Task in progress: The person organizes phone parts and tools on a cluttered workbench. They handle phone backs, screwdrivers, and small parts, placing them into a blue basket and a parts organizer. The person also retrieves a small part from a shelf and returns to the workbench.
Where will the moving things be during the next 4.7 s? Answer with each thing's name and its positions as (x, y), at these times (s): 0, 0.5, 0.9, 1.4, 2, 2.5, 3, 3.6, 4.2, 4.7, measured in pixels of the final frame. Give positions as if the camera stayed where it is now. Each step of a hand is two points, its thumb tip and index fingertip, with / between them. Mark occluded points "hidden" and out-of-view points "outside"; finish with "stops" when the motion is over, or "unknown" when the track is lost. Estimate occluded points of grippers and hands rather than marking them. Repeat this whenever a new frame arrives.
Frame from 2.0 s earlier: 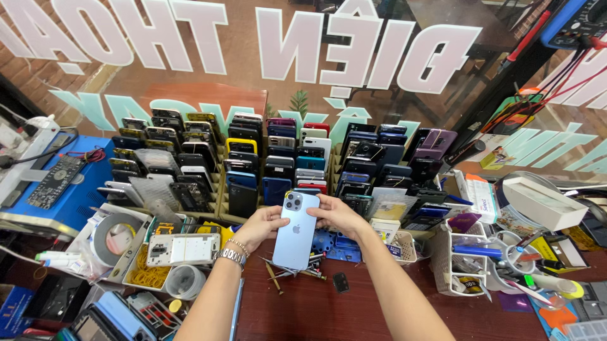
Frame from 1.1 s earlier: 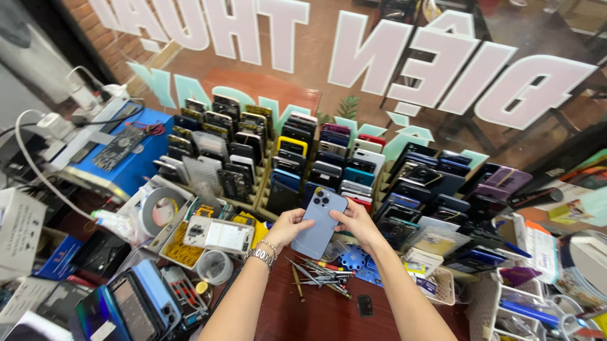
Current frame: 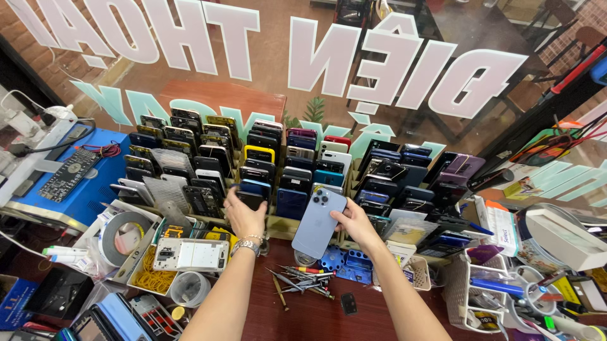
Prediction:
pale blue triple-camera iPhone back: (319, 223) (336, 201) (387, 154) (359, 151) (337, 169) (328, 174) (326, 179) (324, 176) hidden hidden
left hand: (265, 203)/(233, 188) (278, 192)/(254, 174) (327, 177)/(327, 166) (329, 183)/(325, 183) (334, 184)/(328, 181) (327, 184)/(322, 174) (315, 184)/(313, 174) (314, 185)/(310, 169) (284, 203)/(282, 196) (229, 270)/(228, 272)
right hand: (332, 212)/(330, 202) (350, 190)/(350, 178) (402, 152)/(409, 146) (371, 150)/(378, 135) (345, 172)/(349, 160) (340, 181)/(340, 170) (345, 186)/(338, 175) (339, 181)/(336, 175) (309, 198)/(309, 189) (255, 264)/(254, 259)

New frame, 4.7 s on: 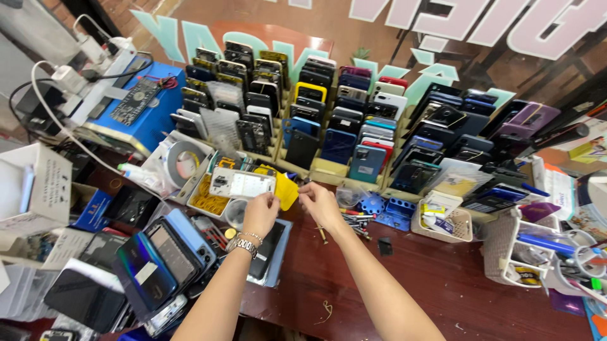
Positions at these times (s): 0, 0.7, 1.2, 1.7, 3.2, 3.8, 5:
glossy black phone back with white sticker: (266, 251) (266, 234) (284, 237) (304, 239) (333, 158) stops
dark gray phone back in plastic wrap: hidden hidden (260, 270) (266, 250) hidden (265, 257) (347, 169)
left hand: (277, 199)/(276, 201) (271, 244)/(253, 231) (270, 239)/(267, 232) (272, 249)/(250, 231) (312, 169)/(314, 158) (268, 227)/(265, 232) (308, 180)/(310, 172)
right hand: (302, 196)/(301, 192) (299, 236)/(294, 236) (298, 231)/(298, 230) (316, 233)/(317, 229) (345, 158)/(347, 148) (297, 220)/(295, 224) (358, 168)/(359, 164)

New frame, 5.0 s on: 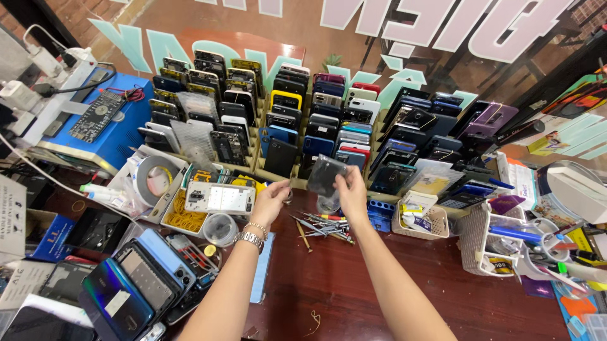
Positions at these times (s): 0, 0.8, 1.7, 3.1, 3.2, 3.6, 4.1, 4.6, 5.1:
dark gray phone back in plastic wrap: (326, 176) (313, 163) stops
light blue phone back with two round camera holes: (262, 268) (262, 268) (254, 270) (338, 198) (337, 193) (334, 141) (294, 115) (283, 122) (290, 129)
matte black phone back: (280, 157) (280, 157) (280, 157) (287, 152) (288, 153) (268, 153) (266, 155) (266, 152) (271, 155)
left hand: (288, 190)/(290, 182) (300, 171)/(296, 157) (243, 258)/(241, 258) (291, 160)/(278, 141) (294, 157)/(281, 137) (283, 153)/(262, 139) (281, 155)/(259, 140) (284, 153)/(252, 131) (289, 157)/(252, 130)
right hand: (337, 175)/(337, 171) (326, 166)/(331, 154) (277, 246)/(276, 249) (353, 186)/(353, 183) (351, 183)/(352, 180) (339, 147)/(346, 140) (289, 138)/(291, 125) (284, 146)/(281, 136) (297, 153)/(298, 143)

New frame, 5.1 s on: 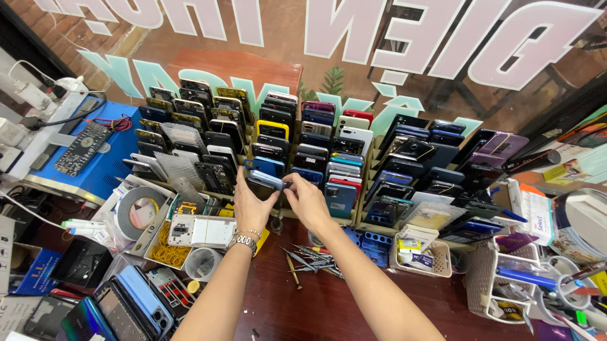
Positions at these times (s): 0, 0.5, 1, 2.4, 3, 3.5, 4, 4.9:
light blue phone back with two round camera holes: (267, 180) (267, 174) (303, 159) (261, 180) (257, 183) (262, 187) (262, 192) (269, 195)
matte black phone back: (261, 190) (256, 189) (258, 178) hidden hidden hidden hidden hidden
left hand: (279, 194)/(238, 166) (274, 192)/(241, 174) (273, 182)/(243, 169) (281, 195)/(246, 173) (278, 197)/(245, 178) (281, 197)/(244, 179) (285, 201)/(234, 181) (290, 237)/(289, 233)
right hand: (286, 192)/(287, 180) (285, 167)/(285, 162) (335, 155)/(334, 153) (282, 169)/(280, 167) (275, 179)/(273, 168) (276, 180)/(272, 170) (280, 179)/(278, 171) (323, 221)/(323, 215)

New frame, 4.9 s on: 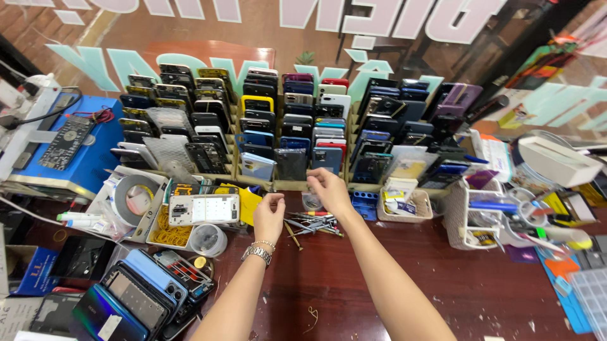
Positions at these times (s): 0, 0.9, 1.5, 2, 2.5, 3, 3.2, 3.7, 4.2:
silver-capped screwdriver: hidden hidden (412, 171) (391, 144) (368, 139) (364, 151) stops
pink-capped screwdriver: hidden (326, 210) hidden hidden hidden hidden (325, 206) (328, 208) (342, 185)
left hand: (282, 199)/(281, 196) (311, 215)/(314, 211) (355, 186)/(349, 183) (314, 201)/(314, 195) (323, 186)/(322, 183) (310, 189)/(310, 185) (312, 197)/(309, 197) (322, 213)/(320, 211) (324, 204)/(323, 201)
right hand: (310, 179)/(309, 174) (343, 221)/(341, 217) (343, 199)/(341, 196) (344, 174)/(341, 170) (340, 181)/(343, 173) (341, 189)/(347, 182) (342, 197)/(344, 194) (341, 204)/(337, 201) (339, 187)/(335, 185)

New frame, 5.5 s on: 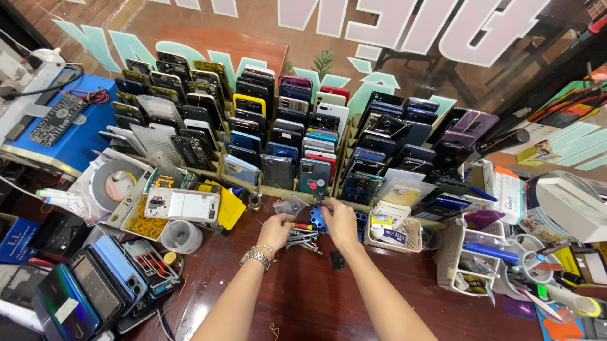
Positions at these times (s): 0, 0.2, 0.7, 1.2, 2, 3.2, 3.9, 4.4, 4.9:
red screwdriver with yellow cap: (303, 227) (303, 227) (287, 226) (307, 217) (342, 192) (334, 193) stops
gray screwdriver with pale green cap: hidden hidden hidden hidden hidden (297, 235) (300, 229) (295, 190) (305, 191)
left hand: (288, 224)/(293, 219) (280, 216)/(281, 212) (283, 241)/(284, 236) (301, 225)/(301, 218) (313, 225)/(315, 214) (281, 220)/(281, 216) (300, 233)/(301, 224) (301, 198)/(302, 193) (308, 197)/(308, 192)
right hand: (323, 208)/(323, 203) (323, 214)/(324, 210) (303, 223)/(303, 224) (308, 221)/(313, 216) (339, 196)/(342, 195) (316, 232)/(314, 226) (312, 229)/(315, 222) (335, 216)/(334, 211) (335, 220)/(334, 214)

